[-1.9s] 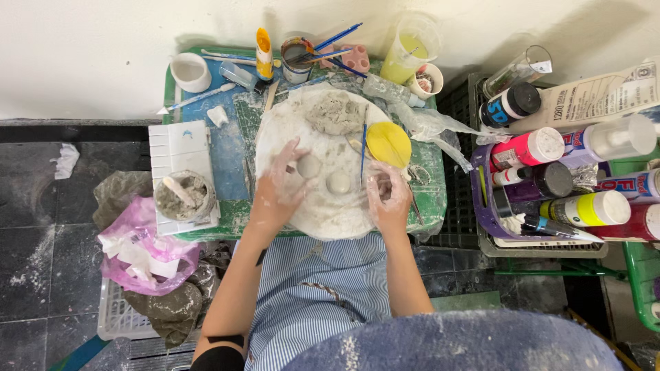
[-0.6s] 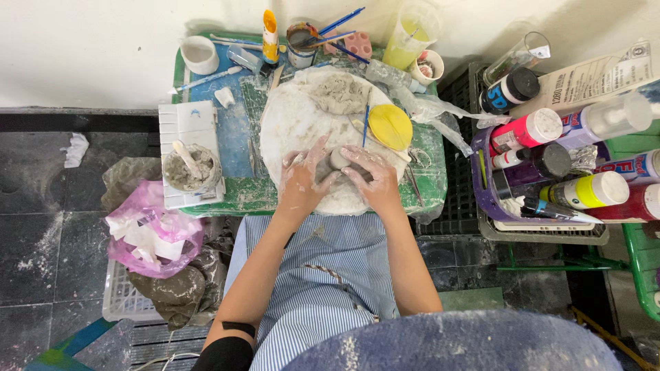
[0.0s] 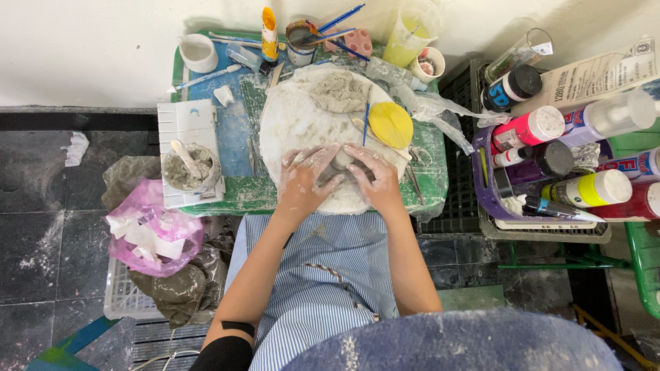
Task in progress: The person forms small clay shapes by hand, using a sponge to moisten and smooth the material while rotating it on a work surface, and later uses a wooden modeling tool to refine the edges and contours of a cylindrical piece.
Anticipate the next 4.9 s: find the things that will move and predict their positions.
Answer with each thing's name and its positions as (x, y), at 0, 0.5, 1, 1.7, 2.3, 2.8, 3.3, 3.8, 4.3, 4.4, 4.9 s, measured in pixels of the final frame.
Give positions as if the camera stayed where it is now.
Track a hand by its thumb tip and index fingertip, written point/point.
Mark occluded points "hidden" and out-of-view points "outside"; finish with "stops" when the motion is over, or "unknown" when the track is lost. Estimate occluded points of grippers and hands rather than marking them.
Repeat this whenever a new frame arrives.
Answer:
small gray clay disc: (342, 157) (343, 157) hidden hidden hidden (343, 156) (336, 151) (318, 152) (321, 171) stops
small gray clay disc: hidden hidden hidden hidden hidden hidden hidden (329, 153) (333, 171) stops
left hand: (341, 181)/(337, 146) (337, 173)/(337, 143) (341, 185)/(315, 133) (338, 186)/(298, 131) (338, 189)/(301, 134) (343, 181)/(336, 137) (340, 171)/(341, 133) (320, 164)/(318, 132) (324, 187)/(326, 157) stops
right hand: (350, 168)/(348, 149) (354, 168)/(349, 148) (334, 139)/(335, 111) (313, 138)/(313, 105) (314, 142)/(316, 107) (404, 142)/(405, 130) (385, 141)/(385, 133) (325, 182)/(340, 146) (328, 189)/(337, 159) stops

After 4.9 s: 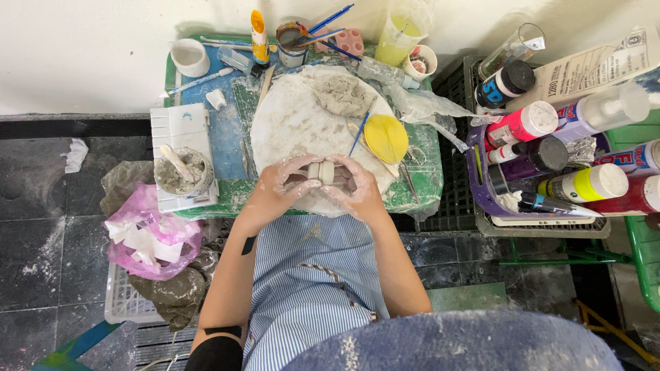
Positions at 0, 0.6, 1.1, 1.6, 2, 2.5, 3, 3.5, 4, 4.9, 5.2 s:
small gray clay disc: (313, 171) (314, 169) (318, 171) (319, 174) (315, 173) (293, 162) (293, 162) (286, 158) (287, 162) (275, 159) (284, 151)
small gray clay disc: (327, 172) (326, 171) (329, 169) (333, 173) (333, 173) (333, 156) (327, 155) hidden hidden hidden (329, 156)
left hand: (317, 186)/(319, 160) (309, 183)/(320, 158) (321, 190)/(324, 152) (322, 192)/(321, 159) (313, 191)/(320, 165) (300, 181)/(303, 148) (302, 177)/(297, 146) (300, 168)/(286, 138) (300, 170)/(284, 142) (287, 165)/(271, 140) (296, 162)/(279, 130)
right hand: (324, 191)/(331, 158) (325, 189)/(333, 158) (329, 182)/(331, 154) (330, 182)/(327, 160) (334, 181)/(328, 161) (322, 173)/(331, 141) (319, 168)/(325, 140) (311, 128)/(308, 96) (287, 136)/(291, 96) (297, 143)/(295, 100) (406, 78)/(406, 62)

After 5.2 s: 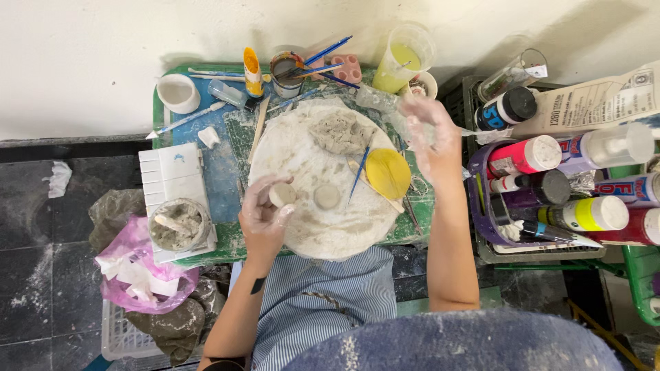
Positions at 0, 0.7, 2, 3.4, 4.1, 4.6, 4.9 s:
small gray clay disc: (282, 195) (298, 188) (297, 195) (300, 201) stops
thin blue paintbrush: (360, 171) (360, 171) (350, 197) (353, 182) stops
thin metal scoring tool: (411, 214) hidden hidden hidden (324, 210) (316, 204) (317, 201)
left hand: (294, 205)/(276, 174) (295, 195)/(294, 168) (294, 202)/(298, 180) (300, 217)/(301, 183) stops
right hand: (410, 118)/(408, 100) (365, 194)/(358, 180) (368, 189)/(363, 175) (362, 217)/(363, 201) (342, 223)/(336, 209) (334, 217)/(327, 204) (337, 215)/(331, 203)

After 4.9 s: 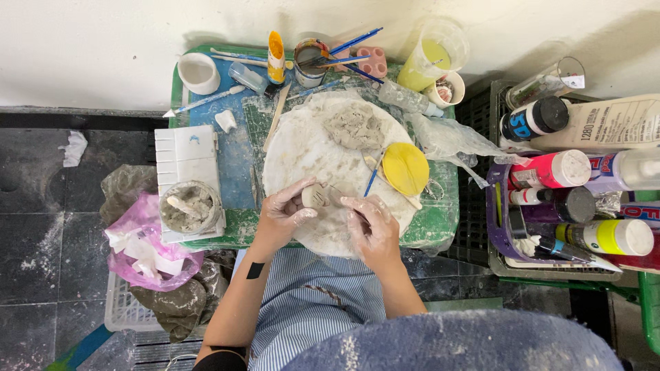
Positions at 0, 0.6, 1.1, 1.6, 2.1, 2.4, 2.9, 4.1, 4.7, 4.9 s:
thin blue paintbrush: (372, 178) (372, 178) (372, 178) (372, 178) (372, 178) (372, 178) (372, 178) (487, 158) (372, 205) (382, 205)
thin metal scoring tool: (333, 198) (332, 207) (339, 204) (333, 207) (417, 205) (458, 204) hidden hidden hidden hidden
left hand: (316, 216)/(312, 180) (319, 219)/(314, 184) (319, 220)/(316, 187) (318, 221)/(314, 186) (319, 221)/(315, 185) (313, 213)/(313, 182) (308, 204)/(315, 176) stops
right hand: (351, 214)/(346, 201) (348, 223)/(343, 209) (355, 214)/(353, 202) (349, 219)/(343, 207) (364, 213)/(358, 205) (454, 207)/(459, 195) (400, 212)/(399, 204) (495, 154)/(482, 155) (396, 205)/(394, 199) (394, 206)/(393, 200)

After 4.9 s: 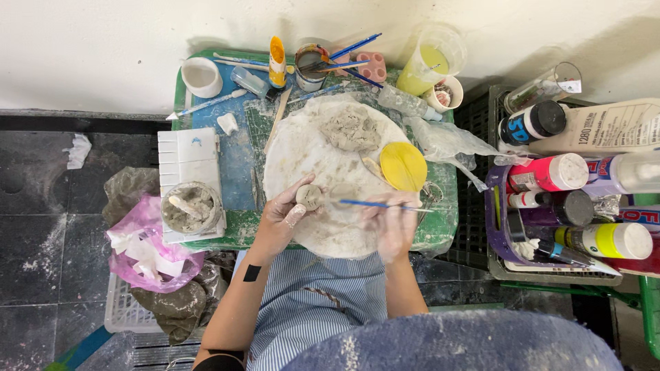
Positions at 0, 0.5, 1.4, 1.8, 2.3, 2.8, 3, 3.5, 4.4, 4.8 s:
thin blue paintbrush: (379, 205) (465, 66) (376, 183) (374, 191) (436, 147) (505, 97) (435, 175) (410, 195) (468, 65) (460, 66)
left hand: (306, 207)/(311, 179) (312, 210)/(316, 182) (308, 206)/(315, 180) (310, 209)/(315, 181) (311, 210)/(314, 182) (304, 202)/(317, 183) (308, 203)/(318, 184) (310, 206)/(318, 184) (298, 200)/(305, 172) (294, 194)/(311, 178)
right hand: (392, 207)/(391, 201) (475, 59)/(483, 62) (399, 173)/(396, 172) (398, 181)/(394, 178) (511, 157)/(502, 159) (522, 96)/(519, 96) (454, 167)/(446, 171) (431, 189)/(426, 189) (485, 60)/(489, 59) (448, 87)/(480, 62)

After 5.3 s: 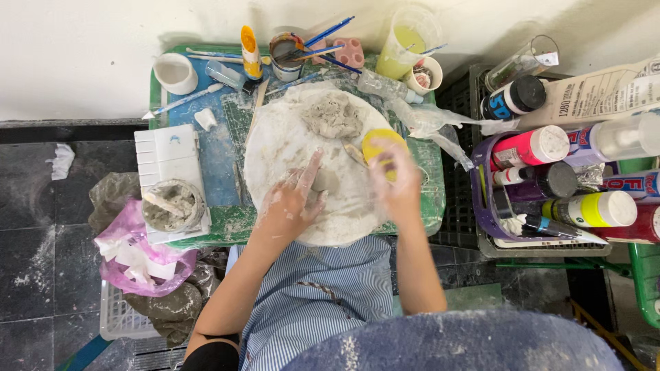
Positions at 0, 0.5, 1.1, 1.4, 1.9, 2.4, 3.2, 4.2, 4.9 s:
left hand: (323, 195)/(316, 148) (333, 207)/(324, 156) (324, 202)/(315, 163) (320, 211)/(296, 164) (319, 211)/(279, 163) (317, 210)/(283, 162) (331, 206)/(311, 165) (306, 212)/(302, 172) (329, 222)/(299, 178)
right hand: (376, 160)/(376, 142) (347, 188)/(343, 170) (329, 201)/(331, 171) (332, 151)/(328, 124) (296, 150)/(284, 124) (294, 144)/(289, 115) (318, 148)/(311, 116) (316, 202)/(338, 153) (328, 223)/(355, 177)

